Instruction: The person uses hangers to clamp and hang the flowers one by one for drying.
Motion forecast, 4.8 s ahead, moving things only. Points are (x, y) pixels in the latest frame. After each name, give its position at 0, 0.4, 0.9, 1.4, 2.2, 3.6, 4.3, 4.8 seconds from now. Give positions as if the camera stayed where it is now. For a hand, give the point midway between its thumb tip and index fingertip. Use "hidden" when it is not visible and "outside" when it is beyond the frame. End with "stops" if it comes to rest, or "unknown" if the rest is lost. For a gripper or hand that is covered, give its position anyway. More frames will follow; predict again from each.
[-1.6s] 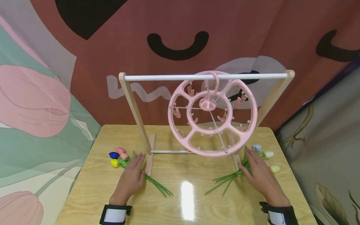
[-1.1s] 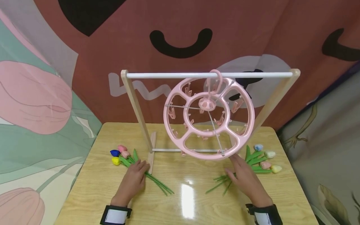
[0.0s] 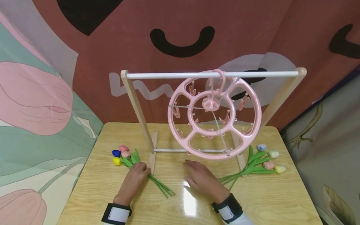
pale pink tulip: (135, 162) (138, 160) (152, 162) (156, 159) (161, 159) (168, 159) (167, 156) (169, 153)
left hand: (148, 173) (155, 170) (160, 166) (161, 160) (166, 161) (179, 165) (180, 163) (182, 161)
right hand: (186, 172) (176, 177) (183, 173) (183, 170) (180, 171) (187, 149) stops

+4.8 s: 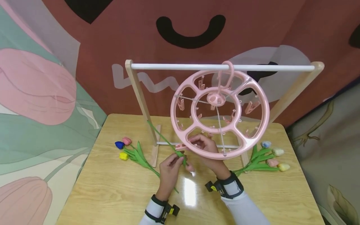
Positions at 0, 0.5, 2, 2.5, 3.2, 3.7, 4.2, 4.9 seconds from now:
pale pink tulip: (173, 149) (175, 146) (172, 144) (180, 139) stops
yellow tulip: (145, 165) (145, 165) (145, 165) (145, 165) (145, 165) (137, 162) (140, 163) (146, 158)
left hand: (185, 156) (186, 154) (184, 151) (176, 151) (152, 164) (149, 166) (152, 167) (158, 162)
right hand: (190, 145) (190, 146) (200, 151) (218, 151) (219, 155) (201, 165) (182, 172) (179, 169)

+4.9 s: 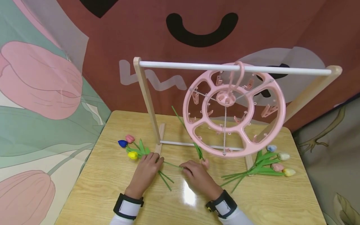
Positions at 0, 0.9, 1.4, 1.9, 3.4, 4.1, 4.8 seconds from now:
yellow tulip: (155, 160) (170, 156) (172, 155) (174, 155) (178, 149) (179, 152) (185, 152)
left hand: (161, 162) (165, 154) (175, 157) (176, 157) (186, 157) (190, 161) (196, 163)
right hand: (182, 169) (192, 164) (185, 165) (190, 168) (218, 169) (227, 152) (217, 157)

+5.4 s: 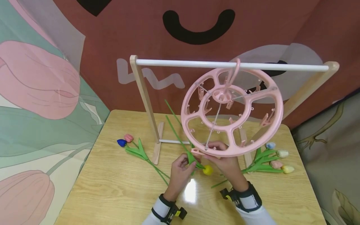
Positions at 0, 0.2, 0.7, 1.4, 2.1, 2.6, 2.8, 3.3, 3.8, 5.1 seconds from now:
yellow tulip: (186, 150) (187, 150) (188, 151) (185, 150) (186, 148) (189, 148) (197, 150) stops
left hand: (198, 160) (198, 161) (199, 160) (197, 157) (191, 154) (190, 155) (185, 155) (160, 153) (150, 159) (148, 153)
right hand: (206, 151) (204, 150) (202, 149) (199, 149) (215, 158) (225, 162) (222, 163) (210, 173) (190, 172) (168, 165)

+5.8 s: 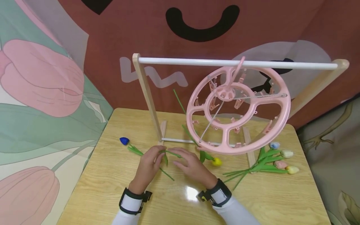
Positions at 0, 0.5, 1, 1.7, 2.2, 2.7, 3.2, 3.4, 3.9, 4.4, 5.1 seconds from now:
pink round clip hanger: (226, 96) (226, 96) (226, 96) (226, 96) (225, 95) (226, 95) (222, 94) (222, 94) (222, 94) (217, 94) (217, 93)
deep pink tulip: (163, 151) (161, 147) (165, 143) (168, 147) (171, 151) (175, 154) (182, 157) (183, 157) (187, 153) stops
left hand: (166, 152) (164, 150) (171, 149) (180, 153) (183, 157) (188, 161) (194, 164) (194, 163) (197, 160) (200, 160) (198, 158)
right hand: (172, 157) (175, 157) (184, 159) (207, 167) (245, 150) (237, 146) (224, 152) (221, 153) (213, 154) (203, 152) (199, 151)

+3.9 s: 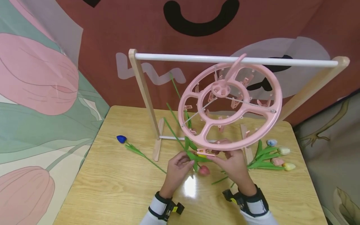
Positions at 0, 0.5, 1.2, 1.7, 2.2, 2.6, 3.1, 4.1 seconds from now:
deep pink tulip: (187, 153) (187, 152) (188, 152) (188, 149) (187, 149) (187, 150) (197, 148) (197, 148)
left hand: (196, 158) (198, 159) (197, 156) (194, 154) (194, 153) (193, 153) (178, 153) (153, 161)
right hand: (212, 152) (202, 150) (198, 149) (197, 146) (208, 152) (222, 153) (230, 153) (193, 167)

